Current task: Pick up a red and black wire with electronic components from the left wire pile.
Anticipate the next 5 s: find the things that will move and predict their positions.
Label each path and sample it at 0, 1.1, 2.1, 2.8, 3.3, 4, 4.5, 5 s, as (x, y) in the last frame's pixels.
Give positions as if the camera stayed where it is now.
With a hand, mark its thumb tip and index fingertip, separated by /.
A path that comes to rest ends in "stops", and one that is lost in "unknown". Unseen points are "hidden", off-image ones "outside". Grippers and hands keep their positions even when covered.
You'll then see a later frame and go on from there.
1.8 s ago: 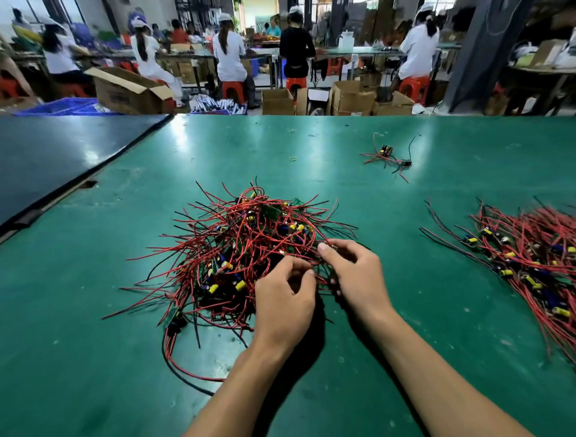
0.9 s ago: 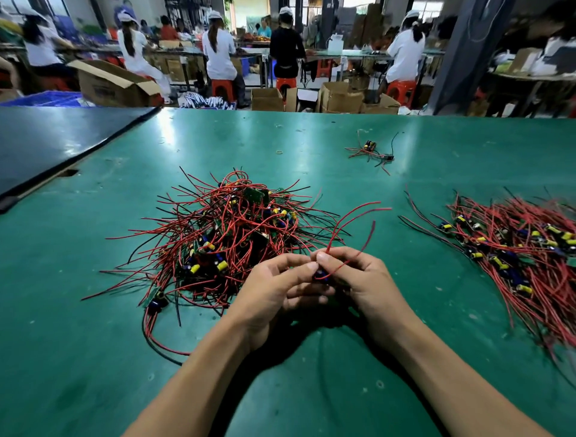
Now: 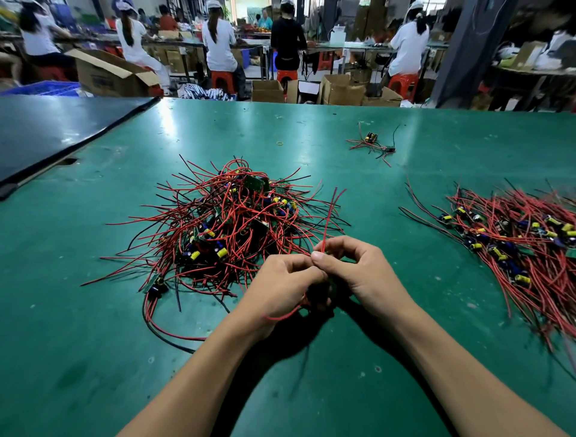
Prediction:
small circuit board with red and black wires: (320, 288) (320, 295) (317, 300) (319, 270) (302, 237) (335, 224) (333, 265) (327, 286)
left hand: (323, 275)/(327, 282) (330, 273)/(334, 284) (335, 278)/(334, 292) (319, 242)/(324, 251) (291, 222)/(294, 228) (325, 247)/(317, 233) (331, 256)/(330, 252) (332, 277)/(338, 275)
right hand: (311, 256)/(316, 257) (352, 215)/(347, 238) (369, 214)/(361, 238) (339, 223)/(326, 243) (314, 233)/(308, 254) (350, 217)/(335, 219) (328, 233)/(329, 242) (331, 229)/(353, 255)

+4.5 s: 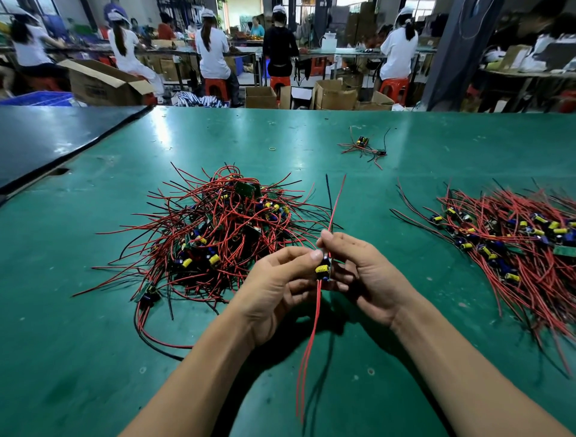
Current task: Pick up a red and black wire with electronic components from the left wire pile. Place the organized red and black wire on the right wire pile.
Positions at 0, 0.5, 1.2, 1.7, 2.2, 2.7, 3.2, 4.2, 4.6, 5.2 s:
small circuit board with red and black wires: (324, 268) (319, 289) (313, 289) (311, 293) (312, 299) (309, 295) (313, 301) (308, 302) (314, 269) (322, 261)
left hand: (322, 259)/(321, 255) (324, 280)/(330, 278) (318, 272)/(321, 274) (319, 271)/(327, 284) (327, 282)/(332, 289) (323, 275)/(329, 283) (326, 282)/(329, 295) (329, 284)/(331, 296) (285, 226)/(319, 250) (288, 225)/(318, 235)
right hand: (319, 236)/(319, 245) (322, 232)/(344, 257) (313, 245)/(303, 259) (305, 253)/(301, 273) (342, 221)/(331, 237) (332, 225)/(319, 248) (337, 240)/(338, 246) (356, 216)/(354, 236) (353, 211)/(334, 232) (310, 258)/(324, 252)

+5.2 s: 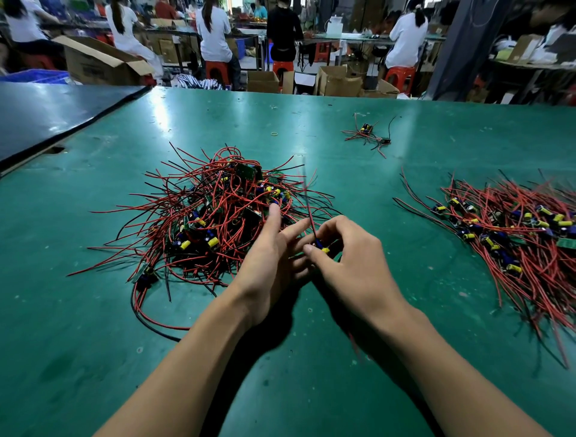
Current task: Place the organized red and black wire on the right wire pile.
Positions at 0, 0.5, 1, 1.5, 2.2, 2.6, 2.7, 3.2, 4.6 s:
small circuit board with red and black wires: (320, 247) (363, 238) (396, 237) (417, 246) stops
left hand: (287, 210)/(317, 222) (291, 241)/(288, 233) (291, 242)/(285, 224) (294, 248)/(298, 245) (294, 247)/(298, 245) (291, 242)/(293, 238) (290, 238)/(294, 236) (303, 238)/(308, 251) (293, 241)/(299, 247)
right hand: (308, 244)/(322, 239) (339, 241)/(345, 230) (368, 240)/(385, 234) (304, 251)/(308, 234) (301, 251)/(299, 249) (302, 242)/(304, 224) (296, 242)/(297, 222) (312, 227)/(312, 241) (242, 191)/(248, 185)

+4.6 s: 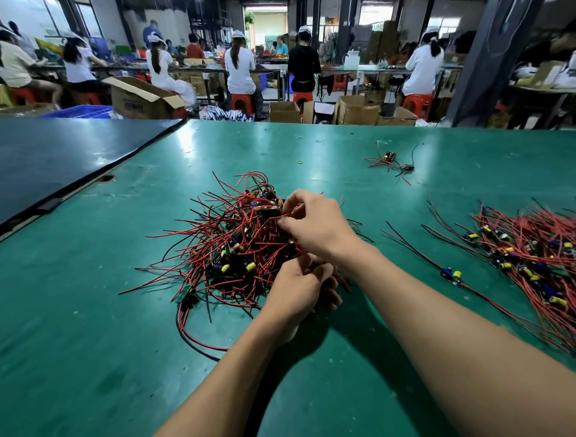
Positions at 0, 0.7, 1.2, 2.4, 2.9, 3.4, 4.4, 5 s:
small circuit board with red and black wires: hidden (322, 265) (344, 267) (347, 266) (360, 291) (349, 304) (346, 307) (345, 315)
left hand: (326, 267)/(332, 273) (319, 250)/(325, 253) (341, 269)/(344, 267) (348, 266)/(352, 274) (354, 295)/(363, 287) (355, 283)/(361, 288) (360, 284)/(365, 295) (369, 291)/(369, 305)
right hand: (278, 219)/(284, 213) (357, 250)/(357, 244) (350, 268)/(358, 270) (357, 277)/(349, 268) (371, 248)/(364, 262) (346, 268)/(343, 282) (349, 266)/(342, 279) (389, 236)/(382, 258)

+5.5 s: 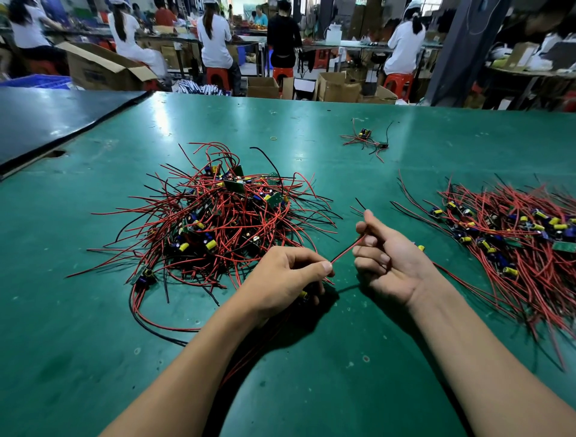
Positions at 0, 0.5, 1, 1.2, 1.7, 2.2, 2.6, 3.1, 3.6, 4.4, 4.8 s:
small circuit board with red and black wires: (307, 292) (308, 272) (313, 226) (326, 223) (330, 270) (322, 280) (319, 291) (315, 287) (315, 288) (307, 287) (309, 289)
left hand: (330, 266)/(332, 276) (313, 245)/(317, 246) (290, 215)/(288, 211) (299, 237)/(300, 217) (328, 255)/(324, 256) (324, 262)/(330, 266) (332, 274)/(333, 279) (327, 263)/(328, 267) (328, 262)/(324, 270) (326, 260)/(329, 267) (329, 267)/(330, 278)
right hand: (364, 209)/(358, 227) (342, 227)/(330, 238) (319, 229)/(319, 239) (341, 215)/(334, 234) (318, 248)/(314, 246) (312, 245)/(310, 256) (333, 226)/(331, 244) (324, 230)/(318, 246) (341, 218)/(335, 236) (321, 234)/(311, 240) (350, 219)/(356, 227)

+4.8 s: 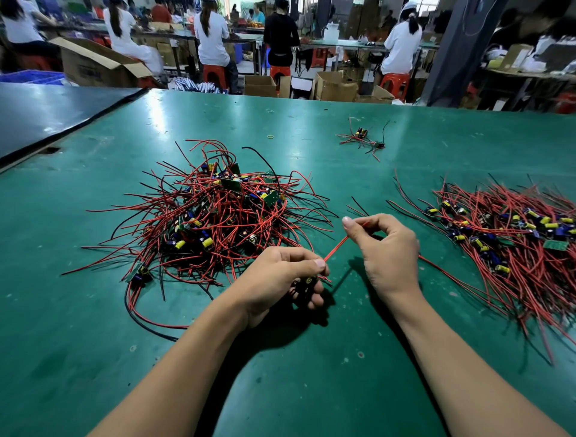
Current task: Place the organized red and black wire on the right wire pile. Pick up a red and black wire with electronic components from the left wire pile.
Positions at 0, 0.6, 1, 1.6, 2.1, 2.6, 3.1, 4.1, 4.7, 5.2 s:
small circuit board with red and black wires: (304, 287) (305, 288) (306, 278) (318, 257) (359, 240) (381, 242) (418, 248) stops
small circuit board with red and black wires: hidden hidden hidden hidden hidden hidden hidden (320, 256) (366, 199) (348, 247)
left hand: (324, 265)/(325, 275) (324, 266)/(325, 276) (318, 247)/(323, 261) (280, 210)/(317, 236) (285, 221)/(304, 232) (290, 233)/(294, 225) (275, 234)/(273, 220) (310, 247)/(313, 247) (308, 244)/(304, 250) (306, 233)/(323, 234)
right hand: (345, 218)/(351, 225) (366, 214)/(370, 231) (380, 196)/(351, 224) (341, 210)/(330, 231) (351, 241)/(357, 233) (350, 241)/(354, 246) (321, 251)/(326, 245) (312, 262)/(308, 243) (373, 199)/(358, 191) (335, 237)/(323, 237)

